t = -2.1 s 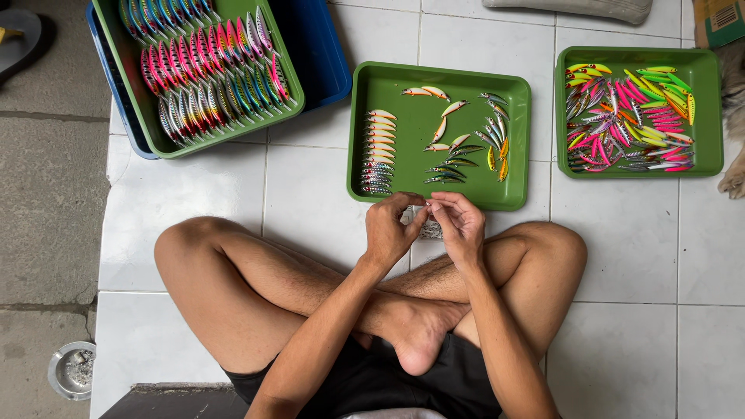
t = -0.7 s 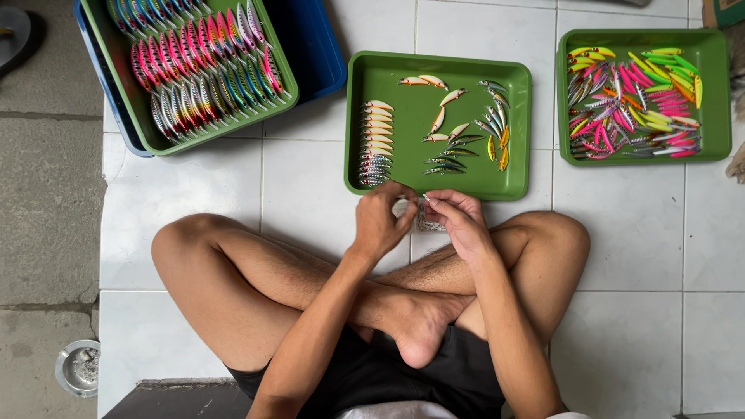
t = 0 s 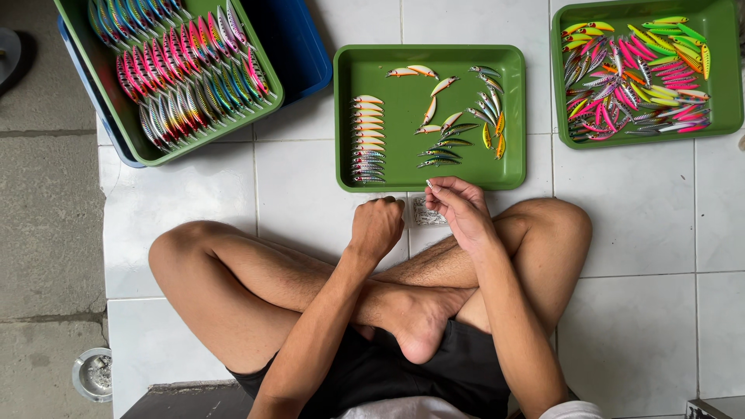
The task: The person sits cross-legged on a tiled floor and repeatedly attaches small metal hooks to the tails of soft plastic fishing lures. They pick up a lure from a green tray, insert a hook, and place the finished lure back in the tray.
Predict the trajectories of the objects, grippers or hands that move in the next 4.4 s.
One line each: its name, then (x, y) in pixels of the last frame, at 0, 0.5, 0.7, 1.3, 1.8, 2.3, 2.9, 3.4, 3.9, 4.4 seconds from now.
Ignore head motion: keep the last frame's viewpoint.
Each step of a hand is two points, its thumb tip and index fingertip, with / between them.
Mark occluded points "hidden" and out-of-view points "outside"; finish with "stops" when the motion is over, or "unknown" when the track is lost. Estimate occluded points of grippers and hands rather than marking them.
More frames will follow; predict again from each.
yellow and white fishing lure: hidden hidden hidden (402, 212) (411, 199) (411, 198) (400, 198) (383, 206) (385, 205) hidden
small metal hook: (430, 183) (432, 182) (435, 182) (426, 193) (415, 195) (417, 195) (419, 196) (414, 200) (419, 197) (419, 193)
left hand: (391, 218)/(396, 217) (394, 213)/(400, 210) (388, 207)/(410, 192) (404, 195)/(411, 187) (403, 189)/(405, 185) (404, 190)/(406, 186) (394, 194)/(402, 187) (412, 195)/(411, 194) (414, 194)/(417, 190) (397, 193)/(409, 182)
right hand: (433, 188)/(431, 182) (437, 188)/(434, 182) (440, 187)/(437, 180) (430, 197)/(430, 187) (417, 199)/(417, 192) (415, 201)/(421, 194) (425, 198)/(434, 186) (417, 199)/(422, 196) (417, 205)/(423, 194) (423, 200)/(426, 192)

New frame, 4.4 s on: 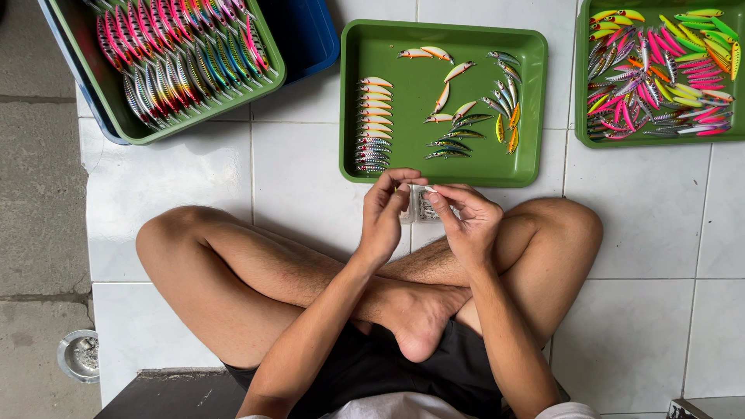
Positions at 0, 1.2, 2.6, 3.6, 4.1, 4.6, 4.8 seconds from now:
yellow and white fishing lure: hidden (409, 187) (417, 190) (416, 193) (420, 195) stops
left hand: (405, 187)/(419, 176) (392, 182)/(396, 166) (408, 188)/(421, 175) (411, 189)/(414, 176) stops
right hand: (432, 196)/(436, 188) (426, 190)/(430, 183) (424, 195)/(431, 189) (421, 193)/(425, 192) (416, 200)/(424, 189) stops

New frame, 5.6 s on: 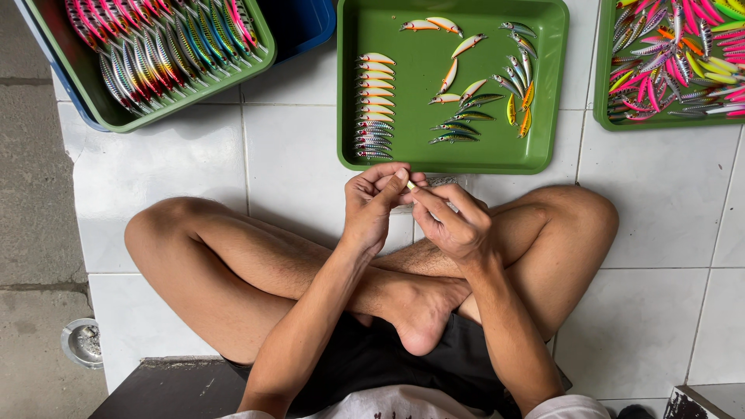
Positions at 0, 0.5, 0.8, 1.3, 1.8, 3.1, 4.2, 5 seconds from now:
yellow and white fishing lure: (411, 185) (411, 185) (410, 185) (406, 180) (387, 156) (370, 46) (369, 46) (375, 49)
left hand: (407, 171)/(411, 165) (409, 168)/(415, 164) (418, 175)/(415, 165) (419, 177)/(416, 168) (364, 150)/(371, 132) (416, 160)/(416, 156) (415, 158)/(418, 156) (413, 165)/(414, 161)
right hand: (423, 188)/(411, 190) (420, 190)/(411, 194) (418, 192)/(410, 199) (420, 191)/(412, 198) (399, 158)/(391, 154) (379, 39)/(377, 39) (381, 39)/(378, 39) (431, 105)/(427, 101)

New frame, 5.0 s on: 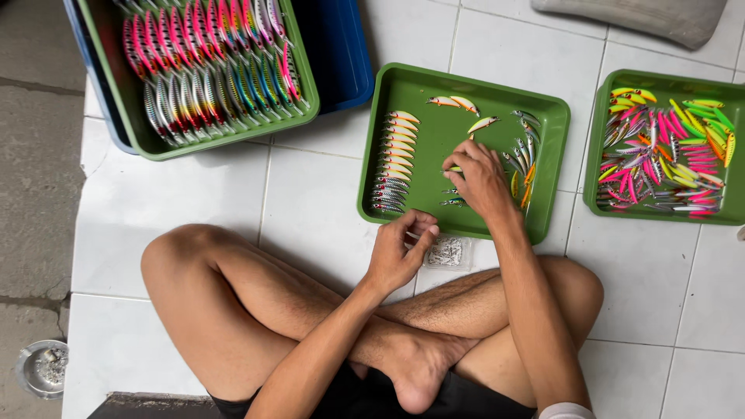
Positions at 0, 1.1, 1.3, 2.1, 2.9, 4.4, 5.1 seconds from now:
yellow and white fishing lure: (456, 169) (418, 241) (414, 235) (422, 245) (422, 246) (423, 245) (430, 252)
left hand: (436, 230)/(435, 225) (414, 225)/(411, 211) (408, 220)/(410, 207) (418, 226)/(420, 213) (420, 228)/(422, 214) (439, 251)/(442, 242) (443, 253)/(445, 247)
right hand: (450, 173)/(447, 169) (461, 258)/(454, 254) (468, 259)/(461, 251) (453, 260)/(449, 253) (454, 258)/(451, 256) (448, 254)/(446, 244) (448, 243)/(451, 234)

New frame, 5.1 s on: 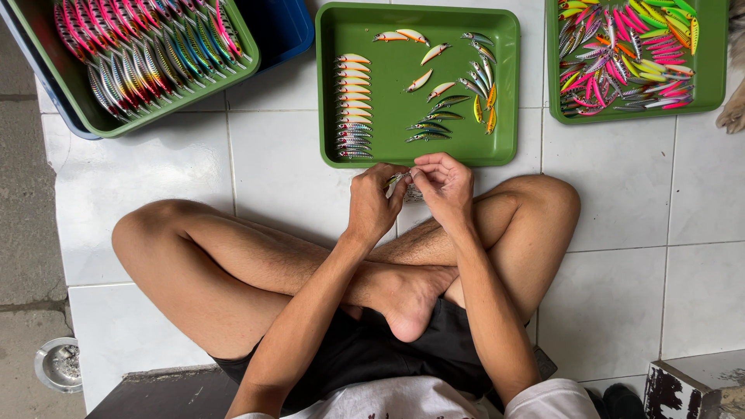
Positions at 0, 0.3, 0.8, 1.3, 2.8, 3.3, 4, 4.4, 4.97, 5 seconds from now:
yellow and white fishing lure: (395, 180) (391, 178) (389, 179) (389, 177) (377, 170) (396, 183) (398, 168) stops
small metal hook: (409, 172) (405, 171) hidden hidden (425, 156) (413, 167) hidden hidden hidden hidden
left hand: (407, 179)/(408, 173) (405, 177)/(406, 172) (403, 175)/(405, 173) (397, 172)/(399, 171) (375, 173)/(388, 153) (392, 168)/(397, 155) stops
right hand: (414, 172)/(415, 163) (410, 170)/(411, 162) (410, 166)/(404, 167) (410, 173)/(407, 168) (429, 162)/(426, 155) (415, 170)/(416, 161) (408, 170)/(409, 162) stops

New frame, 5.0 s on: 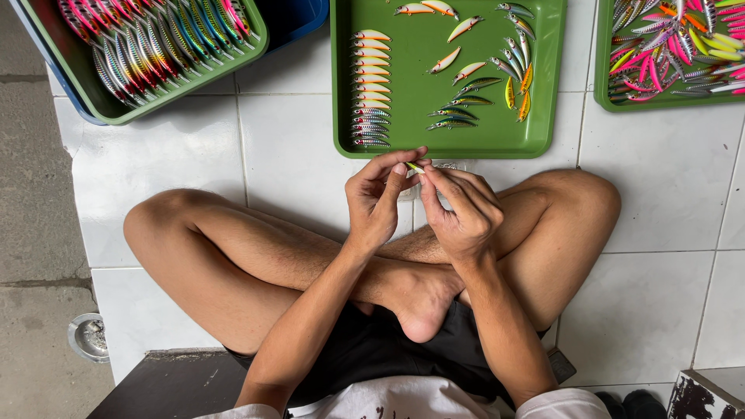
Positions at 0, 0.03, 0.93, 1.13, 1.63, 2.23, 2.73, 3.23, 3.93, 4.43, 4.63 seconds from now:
yellow and white fishing lure: (414, 168) (415, 168) (412, 167) (411, 169) (417, 173) (416, 174) (413, 169) (412, 171) (409, 163) (358, 59) (366, 10)
left hand: (404, 163)/(416, 151) (404, 163)/(416, 152) (412, 169)/(411, 156) (415, 171)/(411, 155) (414, 163)/(408, 152) (413, 160)/(416, 154) (405, 153)/(413, 146) (411, 159)/(412, 148) (404, 152)/(403, 137) (342, 119)/(320, 100) (356, 125)/(346, 113)
right hand: (427, 169)/(424, 166) (427, 168)/(424, 167) (425, 169)/(421, 169) (425, 170)/(419, 170) (424, 176)/(428, 167) (420, 181)/(429, 185) (419, 178)/(426, 182) (417, 173)/(424, 180) (413, 170)/(417, 164) (374, 59)/(369, 55) (382, 11)/(378, 5)

